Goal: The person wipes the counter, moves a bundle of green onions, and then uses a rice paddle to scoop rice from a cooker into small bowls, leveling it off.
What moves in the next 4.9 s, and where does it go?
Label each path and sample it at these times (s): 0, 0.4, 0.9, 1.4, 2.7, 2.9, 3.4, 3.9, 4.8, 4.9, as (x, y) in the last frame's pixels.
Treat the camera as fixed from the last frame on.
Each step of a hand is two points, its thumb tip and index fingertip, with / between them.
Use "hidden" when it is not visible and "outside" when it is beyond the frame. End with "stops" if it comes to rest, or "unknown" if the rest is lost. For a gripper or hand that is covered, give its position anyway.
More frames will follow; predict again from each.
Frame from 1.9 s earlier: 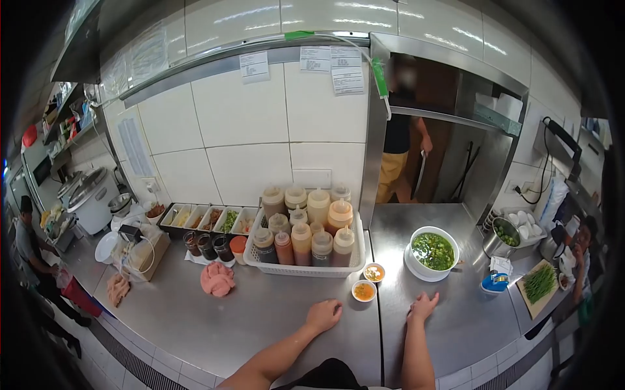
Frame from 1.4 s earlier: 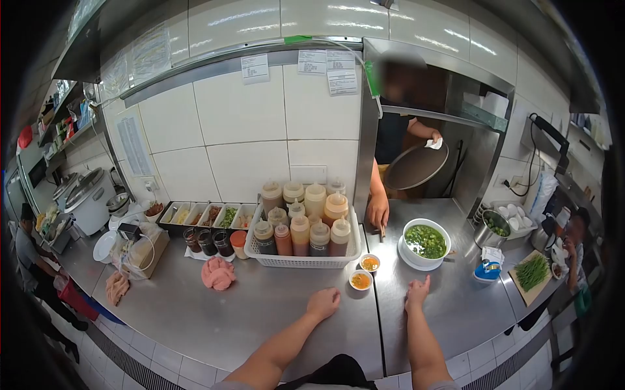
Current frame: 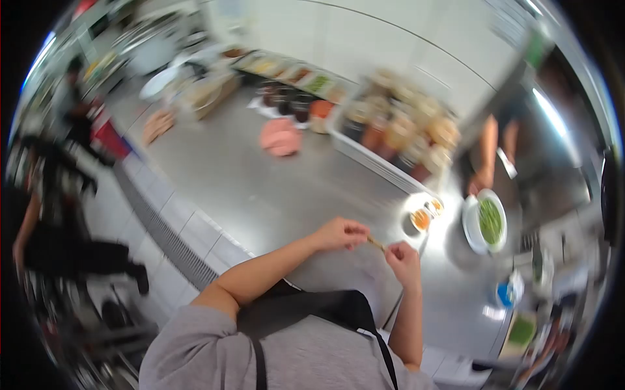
wooden clothespin: (376, 243) (247, 221) (149, 187) (172, 146) hidden hidden hidden hidden hidden hidden
left hand: (362, 228)/(367, 224) (220, 232)/(224, 229) (143, 194)/(145, 195) (154, 158)/(156, 159) (124, 184)/(126, 186) (131, 181)/(132, 183) (128, 170)/(130, 173) (99, 127)/(100, 130) (112, 72)/(112, 71) unknown
right hand: (388, 251)/(389, 252) (251, 222)/(251, 213) (179, 183)/(178, 166) (174, 181)/(181, 164) (183, 37)/(186, 35) (201, 52)/(205, 52) (164, 56)/(168, 54) (119, 85)/(120, 84) (112, 105)/(115, 106) unknown

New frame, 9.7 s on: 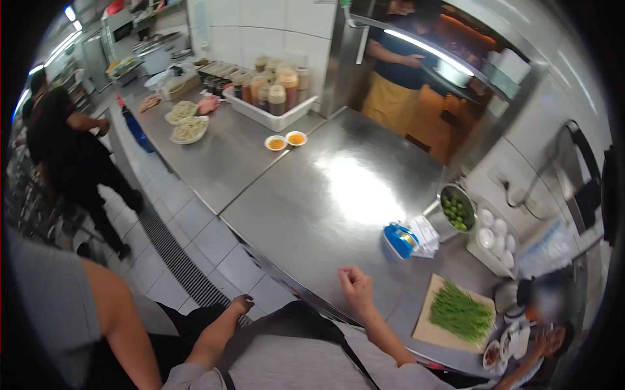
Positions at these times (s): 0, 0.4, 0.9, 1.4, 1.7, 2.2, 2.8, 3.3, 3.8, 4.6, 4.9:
peach wiping cloth: (149, 102) (149, 102) (149, 102) (149, 102) (147, 103) (144, 98) (147, 82) hidden hidden (143, 107) (159, 113)
white rice paddle: hidden hidden hidden hidden hidden hidden (123, 76) (123, 76) (121, 67) (115, 94) (119, 113)
left hand: (252, 305)/(251, 299) (221, 313)/(219, 312) (160, 296)/(161, 295) (132, 263)/(133, 265) (115, 228)/(118, 230) (106, 201)/(106, 205) (106, 119)/(107, 120) (114, 88)/(116, 82) (124, 89)/(126, 89) (130, 105)/(134, 101) (145, 109)/(150, 105)
right hand: (340, 273)/(340, 271) (266, 234)/(267, 231) (135, 206)/(133, 203) (125, 153)/(125, 151) (135, 100)/(141, 96) (128, 97)/(132, 92) (138, 76)/(141, 73) (120, 69)/(121, 71) (119, 72)/(120, 71) (110, 98)/(114, 98) (114, 116)/(118, 117)

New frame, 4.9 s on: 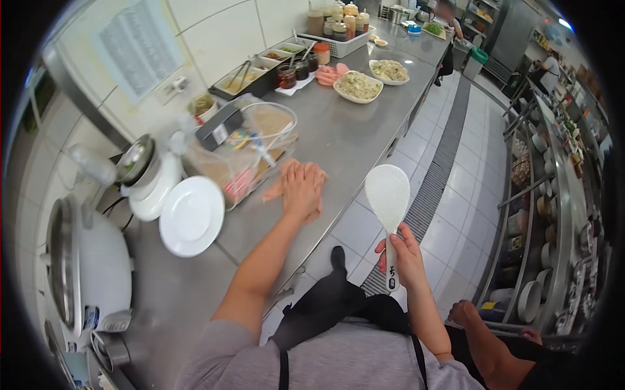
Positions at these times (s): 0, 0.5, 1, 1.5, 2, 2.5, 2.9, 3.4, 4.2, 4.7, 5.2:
peach wiping cloth: (298, 187) (320, 130) (344, 135) stops
white rice paddle: (389, 208) (393, 99) (378, 67) (361, 68) (349, 70) (341, 72) (343, 74) (357, 61) (363, 78) (366, 78) (359, 77)
left hand: (320, 184)/(315, 168) (336, 122)/(331, 111) (347, 112)/(336, 99) (229, 110)/(217, 113) (215, 110)/(207, 123) (236, 120)/(215, 113) (237, 129)/(222, 107) (228, 130)/(214, 113) (356, 96)/(342, 97) (355, 97)/(343, 97) (351, 100)/(341, 99)
right hand: (392, 234)/(388, 223) (398, 117)/(394, 114) (394, 81)/(386, 77) (377, 84)/(369, 81) (365, 87)/(358, 83) (359, 88)/(351, 84) (361, 90)/(353, 85) (373, 72)/(365, 66) (385, 83)/(375, 78) (386, 89)/(379, 82) (381, 82)/(372, 77)

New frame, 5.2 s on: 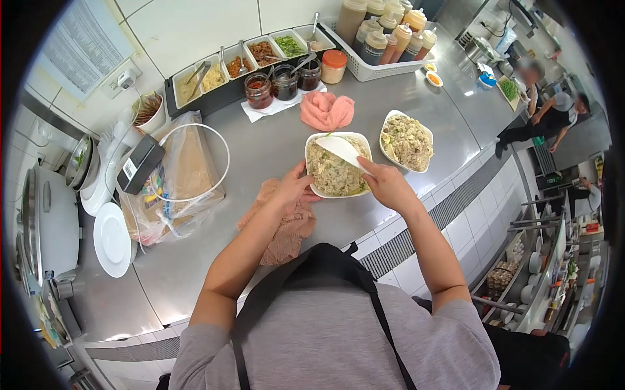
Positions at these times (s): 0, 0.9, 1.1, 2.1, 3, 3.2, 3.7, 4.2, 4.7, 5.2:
white rice paddle: (342, 150) (357, 146) (334, 156) (362, 183) (359, 177) (365, 178) (443, 153) (443, 127) (412, 132) (406, 115)
square white bowl of fried rice: (406, 141) (406, 141) (406, 141) (406, 141) (406, 141) (406, 141) (406, 141) (406, 139) (400, 130) (399, 131)
left hand: (314, 177)/(309, 160) (311, 175)/(308, 160) (310, 174)/(307, 160) (313, 177)/(313, 164) (324, 200)/(312, 187) (320, 200)/(311, 186) (353, 226)/(359, 220) (415, 165)/(391, 156) (385, 145)/(372, 139) (386, 144)/(371, 138)
right hand: (368, 177)/(362, 159) (380, 170)/(373, 155) (365, 175)/(355, 159) (390, 213)/(383, 194) (358, 215)/(366, 192) (363, 214)/(372, 191) (435, 183)/(442, 169) (450, 156)/(449, 140) (438, 149)/(428, 134) (432, 122)/(421, 113)

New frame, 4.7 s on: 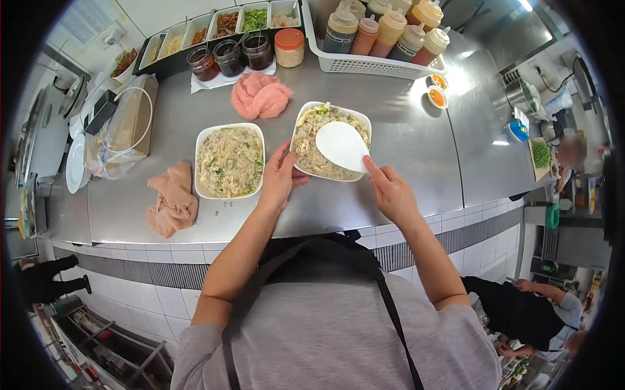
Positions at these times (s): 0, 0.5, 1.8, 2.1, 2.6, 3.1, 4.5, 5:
white rice paddle: (345, 148) (336, 124) (362, 124) (354, 147) (357, 155) (354, 170) (139, 195) (85, 279)
square white bowl of fried rice: (331, 141) (328, 142) (347, 161) (349, 166) (352, 168) (355, 166) (309, 172) hidden
left hand: (295, 153)/(292, 141) (297, 153)/(291, 140) (315, 112)/(321, 116) (310, 151)/(318, 152) (323, 134)/(325, 137) (330, 130)/(328, 130) (196, 241)/(188, 227) (115, 302)/(112, 295)
right hand: (377, 184)/(366, 159) (375, 144)/(362, 127) (399, 152)/(389, 131) (390, 174)/(379, 153) (398, 180)/(384, 162) (395, 192)/(381, 172) (203, 232)/(189, 217) (152, 227)/(145, 205)

